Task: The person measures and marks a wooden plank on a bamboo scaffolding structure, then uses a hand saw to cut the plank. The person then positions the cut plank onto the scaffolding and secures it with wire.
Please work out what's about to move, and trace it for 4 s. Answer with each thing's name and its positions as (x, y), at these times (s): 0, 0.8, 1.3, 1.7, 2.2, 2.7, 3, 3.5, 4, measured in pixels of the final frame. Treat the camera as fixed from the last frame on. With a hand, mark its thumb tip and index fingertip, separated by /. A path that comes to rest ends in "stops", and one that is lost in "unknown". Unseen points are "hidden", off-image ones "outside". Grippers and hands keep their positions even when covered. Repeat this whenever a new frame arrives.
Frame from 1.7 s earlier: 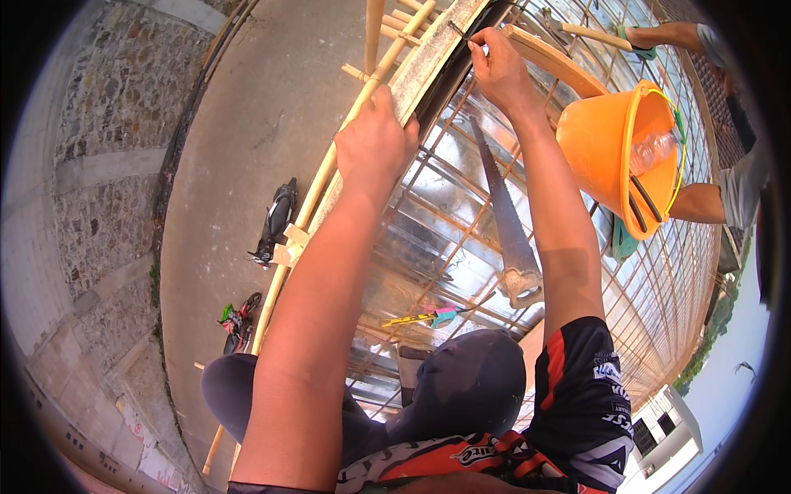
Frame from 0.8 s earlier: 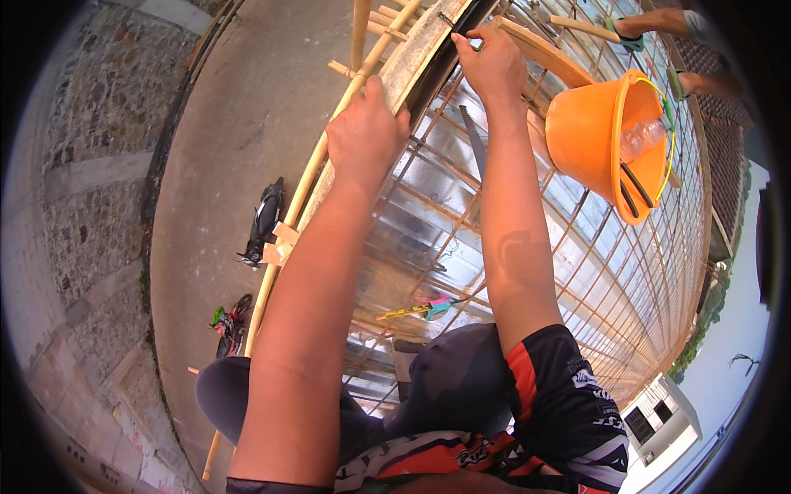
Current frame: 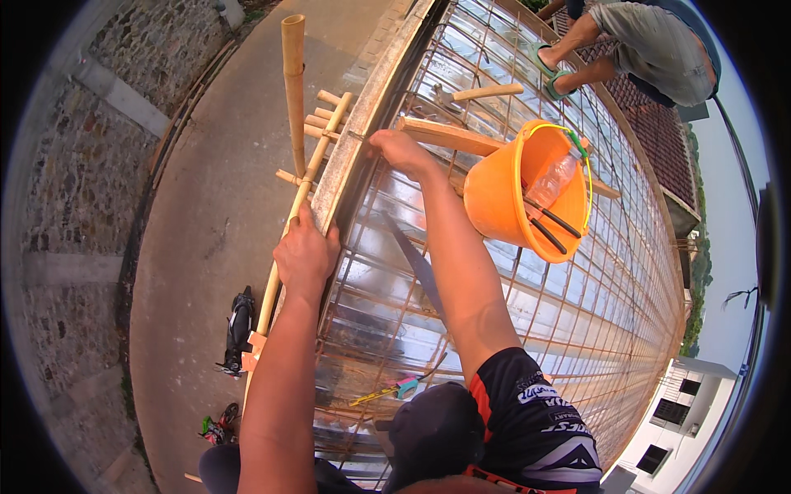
thin dark tie wire: (367, 141) (357, 148) (369, 122) (363, 146) (396, 132) (394, 147) (384, 156) stops
right hand: (369, 142)/(366, 150) (357, 158)/(363, 164) (374, 105)/(383, 107) (369, 150)/(377, 158) (428, 108)/(432, 113) (448, 194)/(455, 161) (414, 176)/(401, 156) (400, 172)/(394, 166) (393, 165)/(395, 155)

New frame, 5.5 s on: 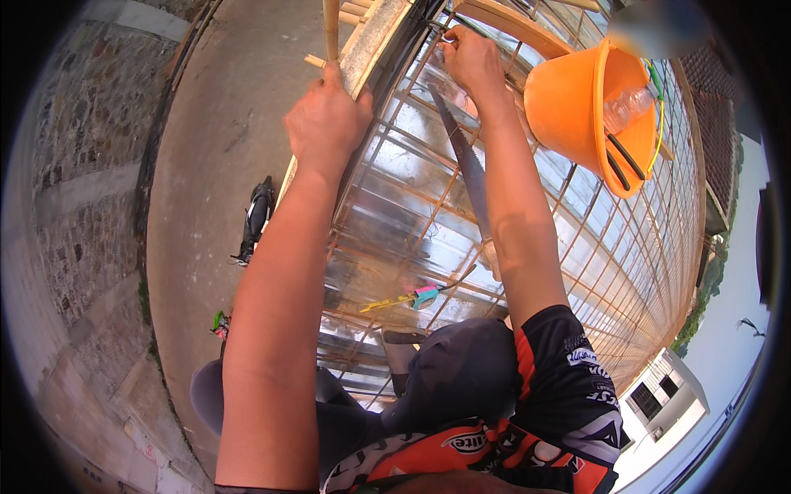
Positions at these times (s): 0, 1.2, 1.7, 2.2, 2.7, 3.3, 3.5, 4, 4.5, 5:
hand saw with wooden handle: (475, 185) (475, 185) (475, 185) (475, 185) (475, 185) (475, 185) (475, 185) (482, 88) (476, 184) (476, 184)
thin dark tie wire: (441, 31) (442, 21) (444, 25) (449, 33) (443, 21) (423, 5) (462, 32) (451, 27) (440, 14) (463, 11)
right hand: (449, 39)/(451, 34) (452, 28)/(452, 16) (454, 32)/(460, 28) (464, 45)/(471, 41) (454, 33)/(456, 29) (444, 13)/(445, 11) (473, 37)/(483, 38) (474, 99)/(484, 72) (453, 24)/(449, 17) (490, 6)/(494, 7)

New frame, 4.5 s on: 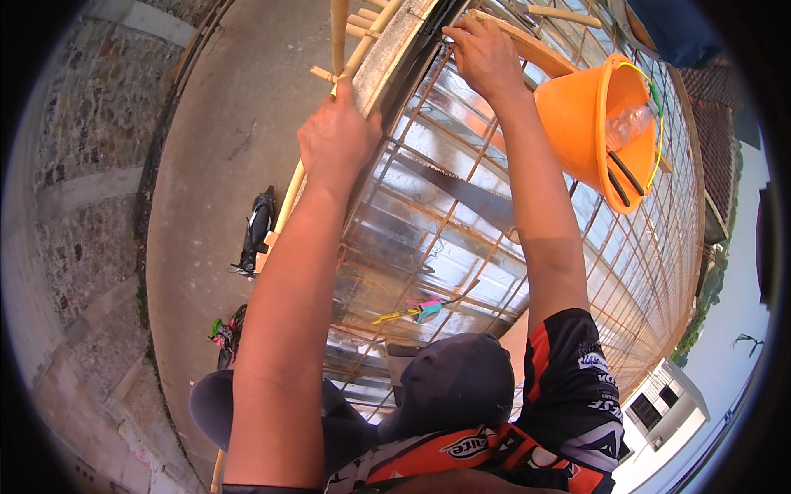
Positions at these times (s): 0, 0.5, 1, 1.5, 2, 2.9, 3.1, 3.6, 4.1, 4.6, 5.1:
pink and teal tape measure: (428, 310) (428, 310) (428, 310) (428, 310) (428, 310) (428, 310) (428, 310) (437, 312) (338, 365) (226, 324) (277, 208)
thin dark tie wire: (442, 33) (465, 30) (491, 82) hidden hidden hidden hidden hidden hidden hidden hidden
left hand: (374, 109)/(343, 95) (371, 110)/(340, 95) (373, 91)/(340, 81) (206, 318)/(196, 331) outside outside/(298, 458) (305, 353)/(268, 297) (297, 323)/(273, 275) (306, 308)/(280, 260) (303, 314)/(278, 263) (294, 324)/(275, 272)
right hand: (456, 44)/(452, 37) (491, 26)/(495, 26) (496, 103)/(504, 97) (357, 234)/(357, 228) (343, 290)/(341, 289) (451, 302)/(449, 294) (448, 306)/(452, 287) (434, 313)/(440, 289) (346, 329)/(316, 294) (199, 297)/(208, 305) (262, 127)/(251, 130)

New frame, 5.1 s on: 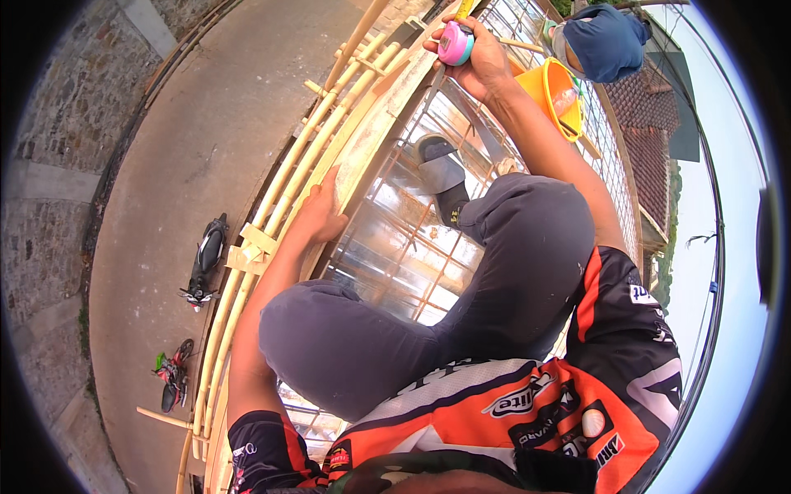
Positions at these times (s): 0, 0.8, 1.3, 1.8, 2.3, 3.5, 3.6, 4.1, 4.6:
pink and teal tape measure: (455, 43) (428, 64) (306, 87) (287, 185) (332, 108) (326, 131) (333, 127) (352, 118) (350, 112)
left hand: (340, 220)/(332, 166) (354, 217)/(331, 168) (314, 71)/(309, 80) (273, 224)/(276, 235) (328, 125)/(321, 145) (312, 184)/(314, 198) (330, 149)/(331, 163) (361, 100)/(362, 112) (360, 90)/(361, 102)
right hand: (458, 19)/(439, 22) (429, 37)/(412, 42) (305, 75)/(296, 84) outside (414, 0)/outside (442, 1)/(444, 2) (439, 1)/(441, 2) outside outside/(447, 1)

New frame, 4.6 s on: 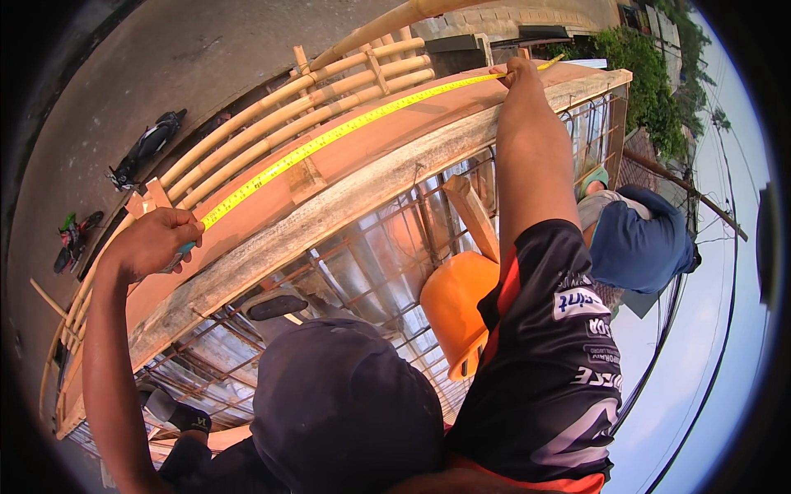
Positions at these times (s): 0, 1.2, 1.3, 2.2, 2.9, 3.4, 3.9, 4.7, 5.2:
pink and teal tape measure: (184, 243) (147, 398) (146, 391) (97, 422) (132, 316) (188, 218) (191, 219) (136, 315) (139, 369)
left hand: (198, 227)/(193, 248) (134, 384)/(147, 394) (130, 369)/(145, 377) (108, 408)/(113, 422) (141, 309)/(140, 323) (200, 209)/(194, 229) (204, 205)/(199, 224) (145, 307)/(145, 326) (147, 359)/(150, 373)
right hand: (508, 68)/(506, 69) (481, 73)/(478, 81) (499, 73)/(496, 81) (474, 58)/(465, 56) (500, 57)/(502, 58) (506, 59)/(508, 72) (507, 62)/(505, 73) (481, 58)/(475, 56) (526, 54)/(532, 52)

